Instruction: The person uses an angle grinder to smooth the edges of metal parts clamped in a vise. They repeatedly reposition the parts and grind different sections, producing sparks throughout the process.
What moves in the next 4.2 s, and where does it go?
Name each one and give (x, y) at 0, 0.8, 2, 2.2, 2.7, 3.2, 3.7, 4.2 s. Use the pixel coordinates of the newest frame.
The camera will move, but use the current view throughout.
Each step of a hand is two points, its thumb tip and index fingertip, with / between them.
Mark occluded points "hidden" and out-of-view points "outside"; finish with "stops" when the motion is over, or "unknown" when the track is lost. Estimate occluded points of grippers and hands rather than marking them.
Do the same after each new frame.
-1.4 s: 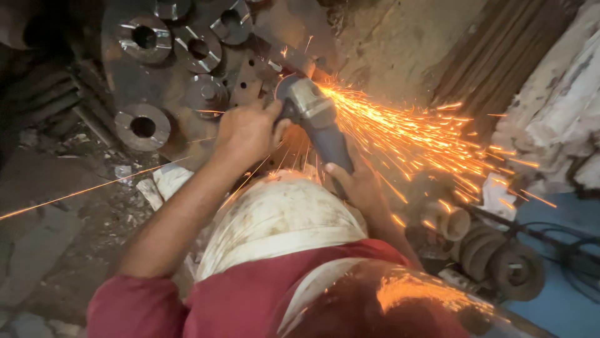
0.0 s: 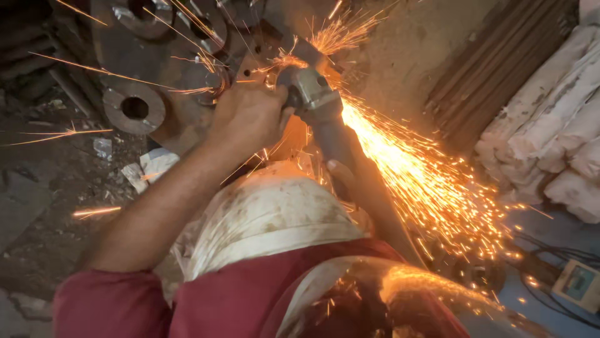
angle grinder: (323, 115) (324, 124) (330, 122) (322, 118) (319, 116) (320, 117) (330, 124) (342, 141)
left hand: (292, 114)/(282, 105) (296, 122)/(283, 112) (300, 124)/(290, 110) (292, 124)/(278, 111) (287, 124)/(275, 112) (292, 122)/(279, 112) (303, 126)/(293, 117) (312, 137)/(301, 122)
right hand: (335, 168)/(348, 132) (332, 174)/(341, 142) (330, 173)/(351, 139) (328, 172)/(344, 136) (325, 170)/(342, 134) (327, 172)/(344, 138) (331, 175)/(348, 144) (339, 186)/(360, 157)

